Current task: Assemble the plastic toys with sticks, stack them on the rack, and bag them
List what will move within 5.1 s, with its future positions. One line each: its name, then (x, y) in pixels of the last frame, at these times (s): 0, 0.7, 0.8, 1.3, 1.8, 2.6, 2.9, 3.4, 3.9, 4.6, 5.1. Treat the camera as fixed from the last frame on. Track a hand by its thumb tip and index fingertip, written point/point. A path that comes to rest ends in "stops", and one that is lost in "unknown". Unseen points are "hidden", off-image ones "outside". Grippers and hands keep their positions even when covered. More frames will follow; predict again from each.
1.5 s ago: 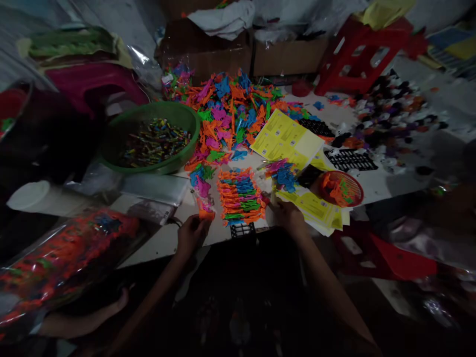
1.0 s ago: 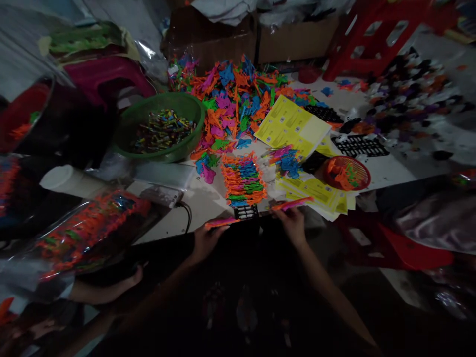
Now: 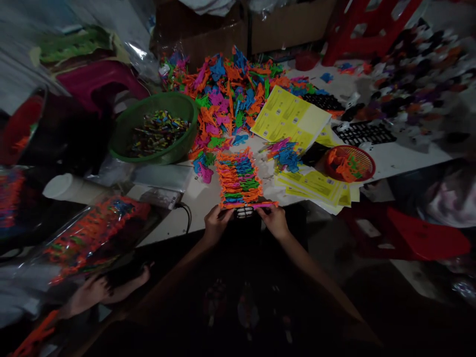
black rack stacked with colorful toys: (240, 180) (240, 180) (240, 180) (240, 180) (240, 179) (237, 180) (236, 175) (234, 175) (229, 184) (235, 170) (235, 170)
pink toy with orange stick: (234, 206) (231, 206) (231, 206) (232, 206) (230, 202) (227, 200) (227, 193) (225, 192) (228, 185) stops
pink toy with orange stick: (263, 205) (259, 204) (260, 203) (260, 202) (255, 203) (246, 197) (245, 193) (244, 192) (244, 182) stops
blue toy with stick: hidden hidden hidden hidden hidden hidden hidden hidden (246, 152) (215, 183) (239, 204)
left hand: (232, 211)/(230, 208) (235, 212)/(235, 209) (236, 212)/(235, 209) (236, 212)/(236, 210) (235, 209)/(234, 206) (230, 208)/(228, 209) (231, 201)/(228, 203) (233, 200)/(228, 203) (230, 214)/(224, 210) (225, 201)/(225, 200) (235, 213)/(236, 205)
right hand: (257, 206)/(259, 209) (257, 208)/(257, 210) (257, 208)/(257, 209) (256, 208)/(258, 208) (256, 208)/(257, 206) (250, 205)/(249, 203) (248, 199)/(249, 198) (248, 199)/(246, 198) (249, 160)/(246, 160) (252, 186)/(245, 185) (257, 158)/(261, 158)

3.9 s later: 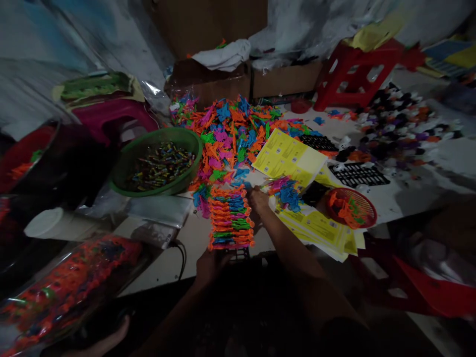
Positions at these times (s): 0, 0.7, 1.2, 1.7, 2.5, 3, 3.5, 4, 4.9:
black rack stacked with colorful toys: (230, 220) (236, 205) stops
blue toy with stick: (249, 190) (219, 237) (242, 255) (217, 255) (230, 248) (230, 243) stops
pink toy with stick: hidden (276, 185) (274, 182) (289, 231) (251, 242) stops
left hand: (229, 255)/(223, 249) (226, 245)/(225, 243) (235, 257)/(237, 245) (224, 248)/(224, 243) (228, 244)/(227, 244) (231, 244)/(226, 244) (230, 242)/(228, 244) (235, 249)/(233, 240) (271, 259)/(270, 253)
right hand: (250, 195)/(248, 194) (254, 229)/(247, 227) (258, 194)/(262, 194) (285, 237)/(283, 237) (251, 240)/(250, 239) stops

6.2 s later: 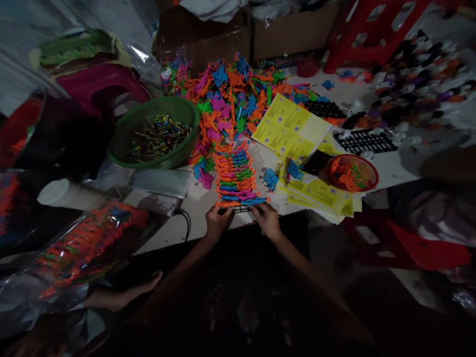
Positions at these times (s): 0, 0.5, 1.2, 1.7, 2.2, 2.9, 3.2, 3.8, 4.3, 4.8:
blue toy with stick: (254, 201) (253, 201) (252, 197) (248, 198) (248, 196) (244, 203) (244, 203) (244, 203) hidden hidden
blue toy with stick: (270, 178) (270, 178) (270, 178) (270, 178) (270, 178) (287, 193) (268, 243) (213, 231) (225, 211) (225, 212)
blue toy with stick: (294, 171) (294, 171) (294, 171) (294, 171) (294, 171) (294, 171) (294, 171) (299, 161) (262, 211) (252, 206)
left hand: (232, 207)/(228, 207) (232, 204)/(227, 205) (232, 205)/(231, 207) (233, 206)/(231, 207) (233, 204)/(230, 208) (239, 224)/(242, 217) (254, 239)/(259, 225) (219, 228)/(217, 223) (228, 213)/(225, 210) (228, 214)/(224, 211)
right hand: (252, 206)/(250, 206) (251, 204)/(250, 204) (251, 201)/(252, 206) (250, 202)/(250, 204) (248, 200)/(248, 200) (297, 202)/(296, 199) (289, 237)/(284, 238) (290, 177)/(292, 181) (253, 211)/(250, 208) (249, 209)/(248, 207)

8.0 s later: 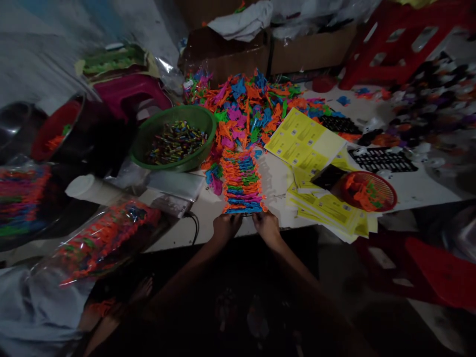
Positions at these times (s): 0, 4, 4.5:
black rack stacked with colorful toys: (242, 183) (253, 192) (253, 192)
clear plastic bag: hidden (244, 177) (263, 199)
left hand: (239, 214)/(236, 217) (183, 160)/(190, 166) (284, 235)/(287, 228)
right hand: (255, 212)/(254, 208) (298, 185)/(292, 192) (318, 199)/(310, 211)

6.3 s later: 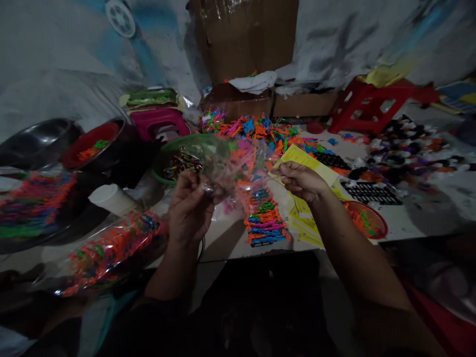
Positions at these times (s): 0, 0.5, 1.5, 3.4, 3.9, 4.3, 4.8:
clear plastic bag: (238, 171) (250, 135) (249, 164) (264, 197) (263, 197) (269, 207) (272, 228)
left hand: (208, 183)/(198, 183) (231, 171)/(228, 164) (238, 189)/(238, 190) (246, 220)/(247, 220) (246, 212)/(246, 217) (242, 234)/(240, 239) (241, 259)/(240, 263)
right hand: (278, 165)/(284, 169) (297, 145)/(288, 152) unknown

